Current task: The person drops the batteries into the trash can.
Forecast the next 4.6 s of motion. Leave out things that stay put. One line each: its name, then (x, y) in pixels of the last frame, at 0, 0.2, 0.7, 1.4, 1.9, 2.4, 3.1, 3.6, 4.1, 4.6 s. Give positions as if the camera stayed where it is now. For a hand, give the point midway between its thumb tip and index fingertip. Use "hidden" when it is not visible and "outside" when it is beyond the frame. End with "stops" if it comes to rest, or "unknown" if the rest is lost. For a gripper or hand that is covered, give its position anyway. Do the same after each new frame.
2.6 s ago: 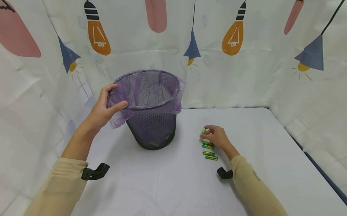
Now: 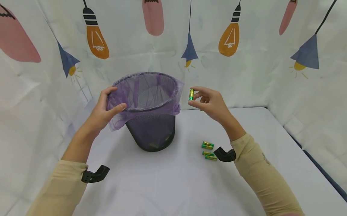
green and yellow battery: (191, 95) (188, 93) (181, 89) (174, 90) hidden hidden hidden hidden hidden hidden
right hand: (185, 96) (182, 94) (175, 90) (167, 92) (164, 92) (173, 92) (188, 101) (198, 106) (206, 119) (205, 132)

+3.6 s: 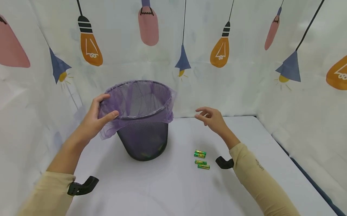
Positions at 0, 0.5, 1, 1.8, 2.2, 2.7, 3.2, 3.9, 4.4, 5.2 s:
green and yellow battery: (201, 152) (201, 152) (201, 152) (200, 149) (200, 148) (200, 147) (200, 146) (199, 140) (199, 131) (193, 120)
right hand: (191, 114) (198, 127) (198, 140) (196, 147) (194, 150) (194, 150) (195, 149) (195, 142) (194, 133) (190, 122)

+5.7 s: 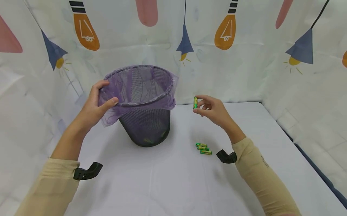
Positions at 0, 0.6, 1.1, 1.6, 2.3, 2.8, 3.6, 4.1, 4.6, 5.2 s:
green and yellow battery: (195, 103) (192, 97) (189, 92) (184, 88) (177, 84) (173, 83) (169, 79) (164, 78) hidden hidden
right hand: (190, 104) (186, 98) (184, 93) (178, 88) (171, 85) (166, 83) (161, 80) (158, 78) (157, 77) (164, 78)

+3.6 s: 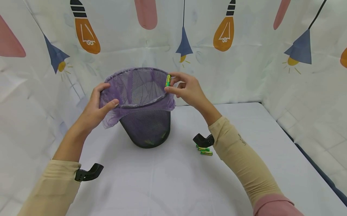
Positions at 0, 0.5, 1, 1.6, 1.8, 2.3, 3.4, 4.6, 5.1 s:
right hand: (161, 81) (158, 80) (157, 79) (163, 79) (166, 81) (173, 82) (185, 92) (201, 106) (202, 114)

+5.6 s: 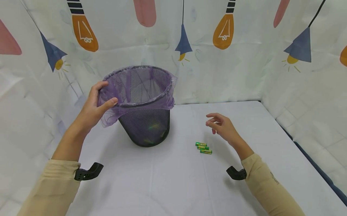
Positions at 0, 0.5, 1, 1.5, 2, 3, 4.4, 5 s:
green and yellow battery: (201, 144) (201, 144) (201, 144) (201, 144) (205, 147) (205, 147) (205, 136) (203, 130)
green and yellow battery: (206, 152) (206, 152) (206, 152) (204, 151) (198, 149) stops
right hand: (202, 121) (201, 127) (199, 141) (196, 148) (195, 143) (199, 151) (200, 138) (197, 132)

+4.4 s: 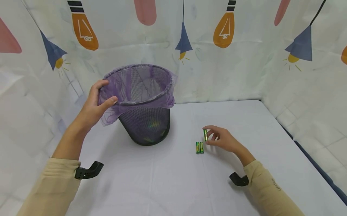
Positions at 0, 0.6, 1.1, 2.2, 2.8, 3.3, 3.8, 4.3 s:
green and yellow battery: (205, 135) (203, 129) (199, 119) (189, 100) (185, 91) (178, 86) (169, 84) hidden
right hand: (200, 137) (197, 131) (193, 120) (183, 100) (178, 91) (172, 86) (162, 84) (160, 85)

